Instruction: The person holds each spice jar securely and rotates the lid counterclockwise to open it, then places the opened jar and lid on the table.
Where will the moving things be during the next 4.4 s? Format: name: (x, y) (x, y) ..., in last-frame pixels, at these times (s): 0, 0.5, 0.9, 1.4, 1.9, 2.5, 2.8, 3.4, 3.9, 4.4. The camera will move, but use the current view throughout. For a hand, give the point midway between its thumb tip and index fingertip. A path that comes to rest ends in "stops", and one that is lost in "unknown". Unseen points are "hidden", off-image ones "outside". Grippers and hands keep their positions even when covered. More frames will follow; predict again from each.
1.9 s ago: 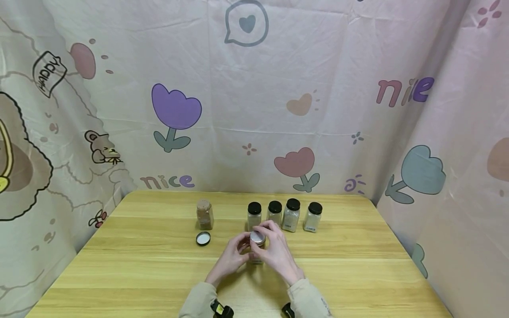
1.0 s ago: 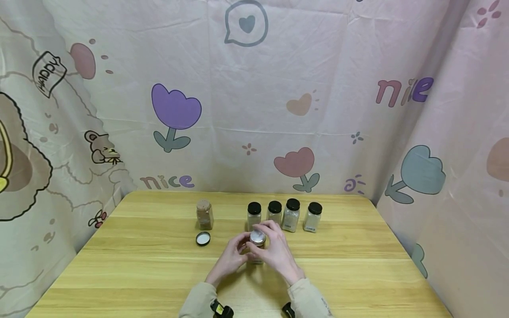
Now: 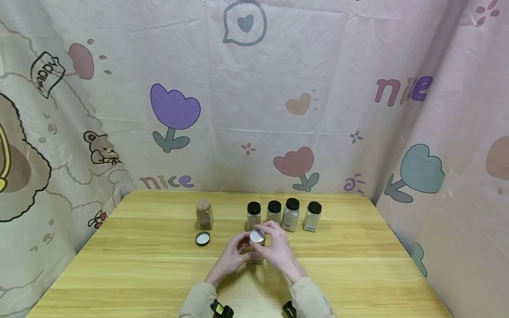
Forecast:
glass jar of yellow spice: (256, 252) (256, 251) (254, 246) (247, 238) (237, 230) (231, 221) (229, 217) (228, 214) stops
silver jar lid: (257, 236) (257, 236) (258, 232) (258, 232) (252, 237) (241, 242) (237, 241) (233, 240) (231, 239) (229, 237)
left hand: (253, 247) (253, 247) (251, 245) (242, 235) (230, 226) (223, 217) (222, 215) (216, 210) (209, 214) (205, 217)
right hand: (247, 238) (247, 238) (249, 230) (248, 232) (245, 241) (234, 244) (231, 243) (226, 243) (223, 240) (220, 238)

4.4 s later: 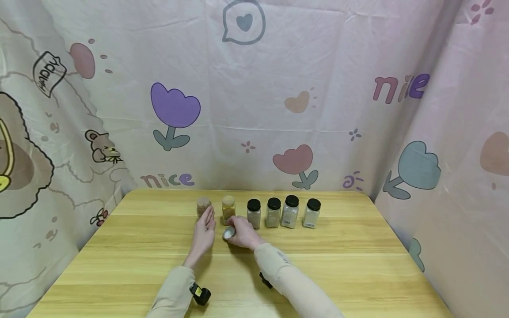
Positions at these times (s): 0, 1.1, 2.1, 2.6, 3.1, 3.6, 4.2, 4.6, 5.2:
glass jar of grey-brown spice: (254, 217) (254, 217) (254, 217) (253, 218) (253, 219) (255, 226) (260, 238) (260, 243) (260, 244)
black jar lid: (254, 205) (254, 205) (254, 205) (253, 204) (253, 206) (255, 213) (260, 225) (260, 229) (260, 230)
left hand: (206, 214) (211, 216) (236, 214) (244, 210) (248, 211) (251, 220) (256, 236) (256, 241) (257, 242)
right hand: (221, 235) (244, 234) (263, 228) (264, 225) (264, 224) (263, 225) (256, 226) (250, 231) (250, 233)

